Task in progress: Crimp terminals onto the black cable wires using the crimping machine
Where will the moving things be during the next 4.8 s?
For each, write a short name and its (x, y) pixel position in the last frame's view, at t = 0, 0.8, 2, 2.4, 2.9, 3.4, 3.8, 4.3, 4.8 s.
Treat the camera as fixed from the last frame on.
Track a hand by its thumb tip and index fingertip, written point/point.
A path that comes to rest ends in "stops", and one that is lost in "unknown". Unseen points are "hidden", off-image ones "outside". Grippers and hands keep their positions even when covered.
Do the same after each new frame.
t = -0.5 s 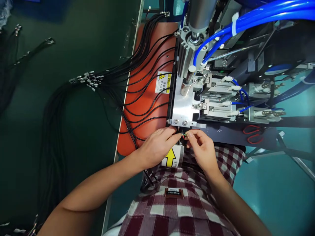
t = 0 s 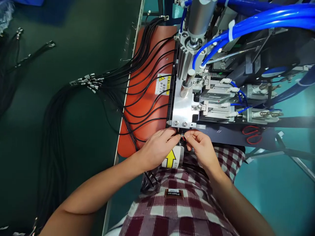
black cable with metal terminal: (138, 140) (137, 141) (140, 143) (140, 141) (138, 148) (133, 135) (133, 135) hidden hidden
left hand: (177, 141)/(180, 136) (177, 140)/(180, 136) (172, 143)/(177, 136) (172, 144)/(178, 136) (171, 143)/(178, 135) (156, 147)/(157, 131) (158, 148)/(157, 130) (151, 129)/(163, 119) (151, 160)/(153, 161)
right hand: (186, 133)/(185, 137) (185, 134)/(185, 137) (187, 133)/(185, 140) (186, 133)/(185, 138) (186, 132)/(186, 137) (186, 132)/(185, 137) (205, 138)/(199, 139) (208, 147)/(203, 148) (205, 153)/(202, 153)

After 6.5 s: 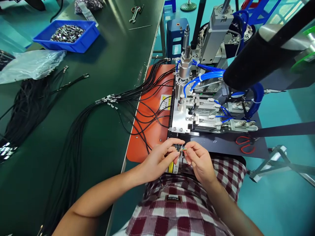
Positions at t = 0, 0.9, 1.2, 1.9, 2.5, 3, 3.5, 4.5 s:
left hand: (179, 152)/(184, 142) (183, 157)/(180, 159) (181, 152)/(179, 155) stops
right hand: (187, 147)/(185, 149) (183, 151)/(184, 156) (185, 153)/(185, 153) (185, 154)/(185, 153) (180, 151)/(182, 153) stops

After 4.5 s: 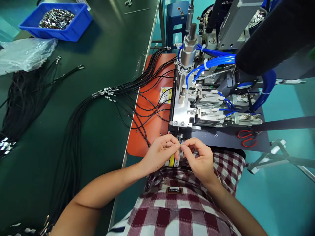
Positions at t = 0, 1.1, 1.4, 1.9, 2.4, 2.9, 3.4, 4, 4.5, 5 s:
left hand: (183, 144)/(180, 149) (184, 145)/(182, 148) (180, 141)/(183, 141) (174, 140)/(179, 136) stops
right hand: (183, 146)/(183, 148) (185, 146)/(187, 151) (187, 138)/(189, 143) (183, 134)/(185, 139) (183, 133)/(185, 138) (184, 134)/(185, 139) stops

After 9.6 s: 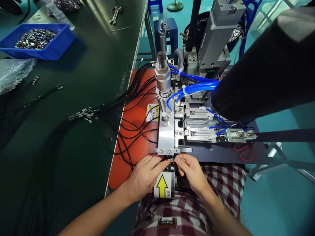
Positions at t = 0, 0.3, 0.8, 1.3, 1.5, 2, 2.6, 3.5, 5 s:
black cable with metal terminal: (127, 162) (123, 168) (114, 182) (121, 182) (121, 183) (121, 181) (122, 181) (118, 183) (97, 189)
left hand: (163, 169)/(170, 161) (163, 169)/(170, 161) (164, 169)/(169, 160) (163, 168)/(169, 160) (163, 168)/(169, 160) (163, 167)/(168, 160) (163, 168)/(168, 161) (162, 167)/(167, 160) (148, 176)/(153, 161)
right hand: (175, 157)/(175, 164) (176, 157)/(174, 161) (176, 159)/(175, 161) (176, 158)/(175, 161) (176, 159)/(175, 162) (174, 156)/(174, 160) (174, 165)/(173, 168) (173, 157)/(174, 162) (175, 158)/(175, 162)

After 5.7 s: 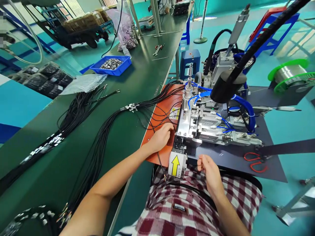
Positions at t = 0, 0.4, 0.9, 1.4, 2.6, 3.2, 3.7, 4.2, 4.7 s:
black cable with metal terminal: (158, 157) (155, 136) (152, 139) (161, 139) (155, 138) (157, 137) (157, 139) stops
left hand: (167, 131)/(174, 129) (164, 158)/(165, 160) (174, 158)/(177, 157) (185, 159)/(189, 156) (185, 153)/(185, 151) (185, 152)/(184, 150) (185, 152)/(184, 150) (186, 157)/(184, 158) (185, 152)/(183, 153)
right hand: (203, 156)/(200, 159) (197, 158)/(195, 161) (190, 159)/(190, 159) (188, 158)/(188, 158) (187, 152)/(186, 154) (188, 151)/(186, 154) (188, 152)/(186, 155) (186, 154)/(187, 158) (185, 153)/(185, 155)

